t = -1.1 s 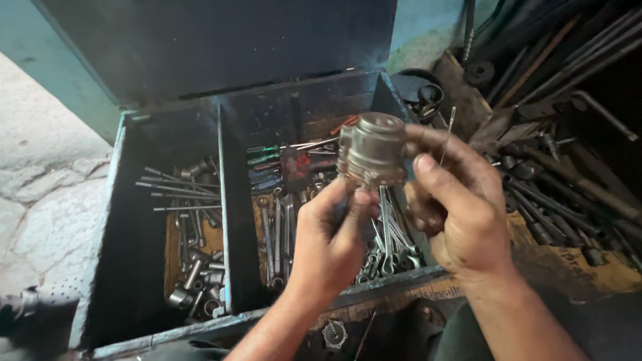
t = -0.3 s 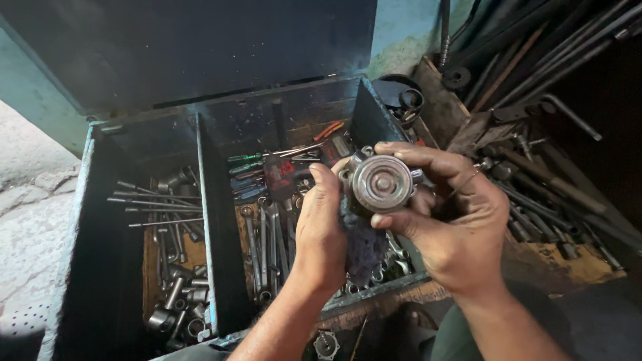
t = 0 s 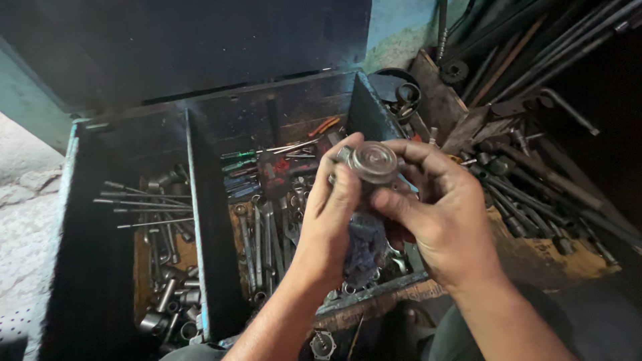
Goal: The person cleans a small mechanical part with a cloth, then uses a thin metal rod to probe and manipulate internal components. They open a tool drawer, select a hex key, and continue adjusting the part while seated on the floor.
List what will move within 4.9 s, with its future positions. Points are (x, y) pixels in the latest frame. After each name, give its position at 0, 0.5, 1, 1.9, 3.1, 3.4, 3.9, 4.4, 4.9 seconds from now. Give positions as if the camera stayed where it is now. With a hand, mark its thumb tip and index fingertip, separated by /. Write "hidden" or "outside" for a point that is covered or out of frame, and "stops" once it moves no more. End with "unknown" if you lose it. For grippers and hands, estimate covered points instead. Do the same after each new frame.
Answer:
cylindrical metal mechanical part: (371, 170) (380, 167) (366, 156) (352, 159) (358, 170) (349, 163) (355, 162) (299, 146) (341, 157)
blue cloth rag: (364, 246) (375, 239) (368, 224) (374, 233) (381, 242) (375, 237) (375, 237) (334, 204) (361, 222)
thin metal rod: (442, 174) (425, 161) (484, 133) (456, 188) (479, 173) (472, 174) (489, 189) (438, 207) (444, 228)
left hand: (334, 161)/(361, 138) (362, 159)/(394, 163) (358, 156)/(374, 143) (390, 173)/(348, 137) (390, 183)/(351, 156) (381, 179)/(358, 156) (384, 178)/(365, 149) (330, 148)/(327, 142) (370, 169)/(355, 149)
right hand: (373, 199)/(382, 150) (389, 174)/(391, 148) (464, 142)/(471, 132) (423, 178)/(432, 165) (407, 163)/(402, 158) (404, 165)/(399, 163) (409, 165)/(404, 159) (370, 235)/(374, 230) (371, 211)/(375, 197)

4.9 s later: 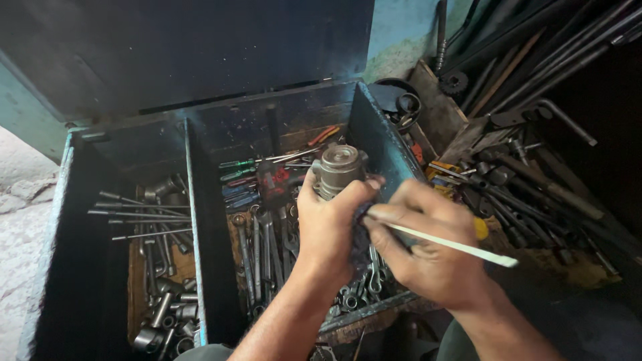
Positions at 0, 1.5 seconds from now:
cylindrical metal mechanical part: (339, 170) (363, 180)
blue cloth rag: (360, 236) (375, 248)
thin metal rod: (441, 242) (488, 188)
left hand: (368, 183)/(353, 163) (391, 204)/(380, 169)
right hand: (370, 225)/(374, 211) (406, 180)/(401, 176)

